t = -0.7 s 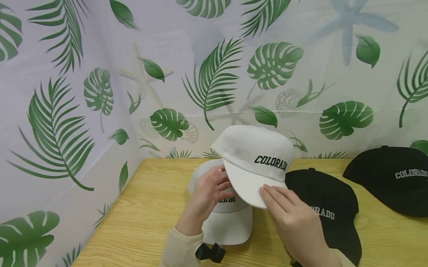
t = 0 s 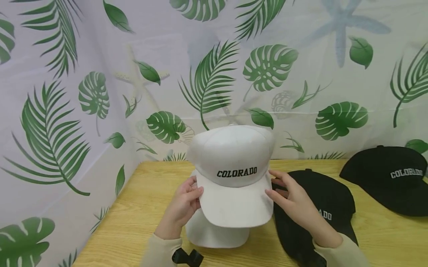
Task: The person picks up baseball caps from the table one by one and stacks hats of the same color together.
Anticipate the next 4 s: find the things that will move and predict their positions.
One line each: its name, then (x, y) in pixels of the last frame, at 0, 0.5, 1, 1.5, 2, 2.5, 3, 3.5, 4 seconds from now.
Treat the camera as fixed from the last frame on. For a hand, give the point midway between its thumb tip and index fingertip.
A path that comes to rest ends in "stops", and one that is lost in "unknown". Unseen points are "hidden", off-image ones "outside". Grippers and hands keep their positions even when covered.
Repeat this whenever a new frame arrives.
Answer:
white Colorado baseball cap: (233, 172) (219, 193) (218, 204) stops
left hand: (213, 179) (200, 191) (202, 200) (201, 198) (196, 179) (198, 179) (196, 181) (197, 182) (197, 204)
right hand: (267, 177) (252, 188) (249, 198) (250, 198) (257, 175) (250, 172) (250, 173) (253, 174) (255, 204)

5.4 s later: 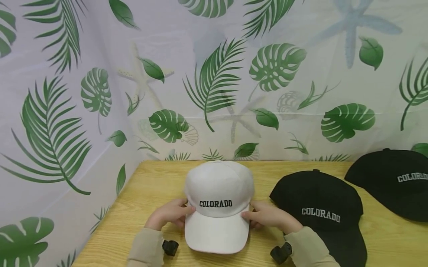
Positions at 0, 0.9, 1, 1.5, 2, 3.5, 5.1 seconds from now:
left hand: (205, 200) (203, 185) (204, 185) (207, 188) (207, 188) (215, 198) (216, 200)
right hand: (246, 203) (241, 186) (242, 186) (242, 188) (244, 189) (355, 186) unknown

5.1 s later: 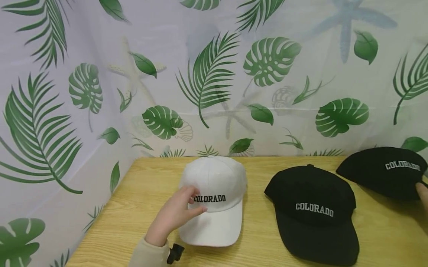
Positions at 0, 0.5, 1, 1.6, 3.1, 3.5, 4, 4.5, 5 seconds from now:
black Colorado baseball cap: hidden hidden (352, 168) (323, 192) (316, 208) (316, 208) (316, 213) (316, 214) (303, 211)
left hand: (211, 196) (211, 196) (211, 196) (212, 198) (283, 222) (283, 220) (282, 217) (278, 207) (276, 207)

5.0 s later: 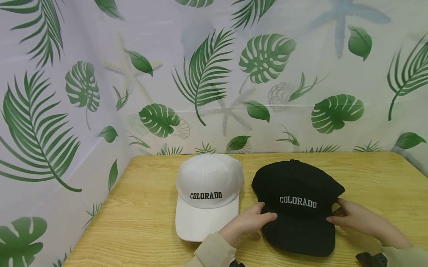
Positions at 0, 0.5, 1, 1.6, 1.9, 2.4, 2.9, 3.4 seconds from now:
black Colorado baseball cap: (298, 206) (296, 205) (296, 204) (294, 203) (294, 202) (293, 193) (293, 189) (294, 188)
left hand: (272, 203) (272, 202) (273, 203) (215, 225) (215, 222) (217, 215) (210, 204) (186, 189)
right hand: (325, 202) (324, 201) (321, 204) (295, 231) (296, 231) (296, 220) (281, 211) (249, 191)

